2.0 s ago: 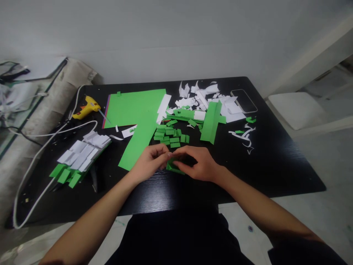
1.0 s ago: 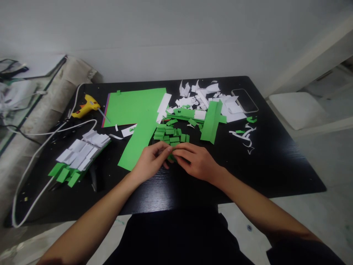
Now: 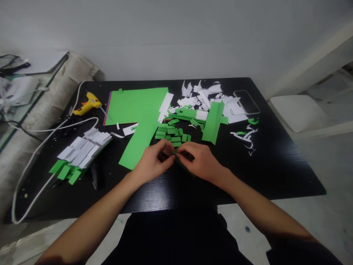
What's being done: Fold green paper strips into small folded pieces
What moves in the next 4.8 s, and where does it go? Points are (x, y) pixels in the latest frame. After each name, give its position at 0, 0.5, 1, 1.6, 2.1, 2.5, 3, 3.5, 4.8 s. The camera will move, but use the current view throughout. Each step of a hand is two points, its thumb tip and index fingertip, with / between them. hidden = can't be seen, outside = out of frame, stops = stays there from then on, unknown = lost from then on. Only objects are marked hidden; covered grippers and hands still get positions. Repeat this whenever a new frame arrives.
right hand: (178, 155)/(177, 156) (179, 151)/(174, 148) stops

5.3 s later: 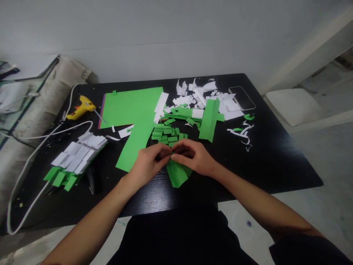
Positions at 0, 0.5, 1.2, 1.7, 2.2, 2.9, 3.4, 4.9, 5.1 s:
left hand: (170, 156)/(170, 154) (171, 159)/(173, 158) (171, 162)/(174, 159) (173, 160)/(173, 160) (173, 160)/(172, 163) (173, 162)/(172, 164) (174, 158)/(172, 161) (171, 156)/(170, 158) (170, 157)/(168, 159)
right hand: (171, 157)/(172, 151) (178, 160)/(172, 157) (178, 159)/(172, 158) (178, 158)/(174, 158) (178, 159)/(175, 159) (172, 157)/(175, 159) (175, 153)/(173, 155) (171, 155)/(170, 154) (175, 158)/(168, 153)

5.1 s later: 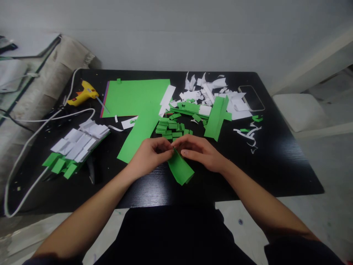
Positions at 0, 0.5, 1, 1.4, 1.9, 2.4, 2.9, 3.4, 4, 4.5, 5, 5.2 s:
creased green paper strip: (180, 166) (181, 164) (179, 165) (180, 164) (182, 155) (176, 151) (172, 151) (172, 148) (177, 143) (177, 148) (178, 144) (177, 143)
left hand: (174, 152)/(172, 154) (176, 153)/(175, 154) (178, 156)/(176, 158) (178, 154)/(176, 154) (178, 146)/(177, 149) (178, 144)/(173, 145) (174, 141)/(173, 143) (175, 145)/(175, 146) (176, 147)/(173, 142) (177, 157)/(177, 153) (177, 145)/(174, 146) (177, 141)/(173, 138)
right hand: (181, 153)/(173, 148) (180, 161)/(178, 153) (180, 160)/(176, 153) (180, 154)/(176, 148) (179, 145)/(178, 141) (178, 145)/(177, 140) (178, 144)/(176, 140) (177, 145)/(176, 140) (180, 140)/(180, 133) (177, 147)/(176, 139) (178, 145)/(178, 138) (178, 145)/(179, 138)

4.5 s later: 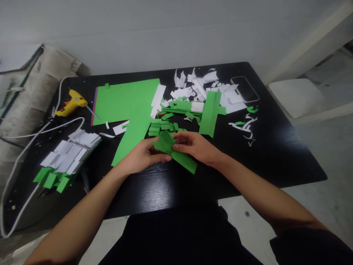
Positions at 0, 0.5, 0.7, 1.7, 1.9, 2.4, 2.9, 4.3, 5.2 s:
creased green paper strip: (172, 149) (171, 145) (170, 144) (170, 147) (170, 146) (171, 144) stops
left hand: (171, 159)/(171, 154) (170, 146)/(168, 148) (169, 142)/(166, 139) (161, 142)/(167, 144) (161, 139)/(163, 134) (170, 142)/(164, 148) (170, 144)/(165, 147) (157, 141)/(157, 133) (171, 145)/(164, 145)
right hand: (171, 148)/(170, 140) (171, 146)/(171, 139) (171, 147)/(172, 139) (174, 137)/(172, 139) (171, 146)/(173, 140) (171, 145)/(175, 138) (171, 146)/(175, 139) (171, 143)/(171, 138) (170, 147)/(171, 140)

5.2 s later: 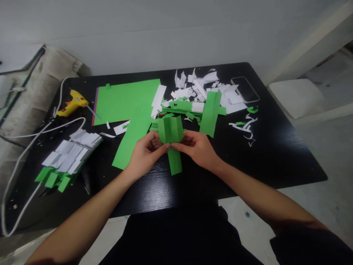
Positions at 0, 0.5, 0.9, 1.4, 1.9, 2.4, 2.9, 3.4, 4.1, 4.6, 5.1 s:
creased green paper strip: (172, 141) (171, 142) (170, 141) (170, 148) (172, 144) (172, 143) (172, 142) (170, 143) (166, 141) (169, 142) (173, 144)
left hand: (172, 145)/(165, 145) (172, 145)/(164, 144) (170, 144)/(165, 138) (163, 145)/(167, 146) (166, 141)/(167, 141) (170, 144)/(165, 145) (171, 144)/(167, 144) (171, 144)/(163, 150) (166, 139)/(158, 146) (170, 141)/(164, 148) (171, 144)/(167, 150)
right hand: (170, 147)/(172, 140) (170, 148)/(173, 140) (170, 148)/(173, 141) (178, 136)/(176, 132) (173, 144)/(178, 134) (170, 145)/(176, 145) (170, 145)/(177, 143) (169, 146)/(173, 146) (171, 143)/(174, 146) (168, 148)/(174, 146) (168, 148)/(182, 153)

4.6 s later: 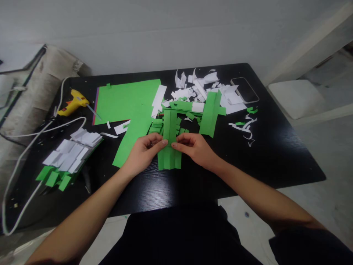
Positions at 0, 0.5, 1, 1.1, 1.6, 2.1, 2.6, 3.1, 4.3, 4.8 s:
left hand: (170, 141)/(164, 148) (171, 143)/(167, 149) (169, 144)/(168, 150) (169, 144)/(168, 150) (166, 144)/(165, 149) (164, 142)/(163, 146) (171, 144)/(166, 148) (170, 142)/(166, 148) (171, 144)/(160, 151) (159, 144)/(170, 145)
right hand: (168, 148)/(174, 146) (168, 147)/(182, 153) (169, 147)/(180, 152) (169, 148)/(183, 153) (169, 147)/(175, 150) (170, 145)/(171, 145) (169, 144)/(181, 150) (170, 141)/(175, 148) (169, 147)/(173, 152) (178, 135)/(175, 145)

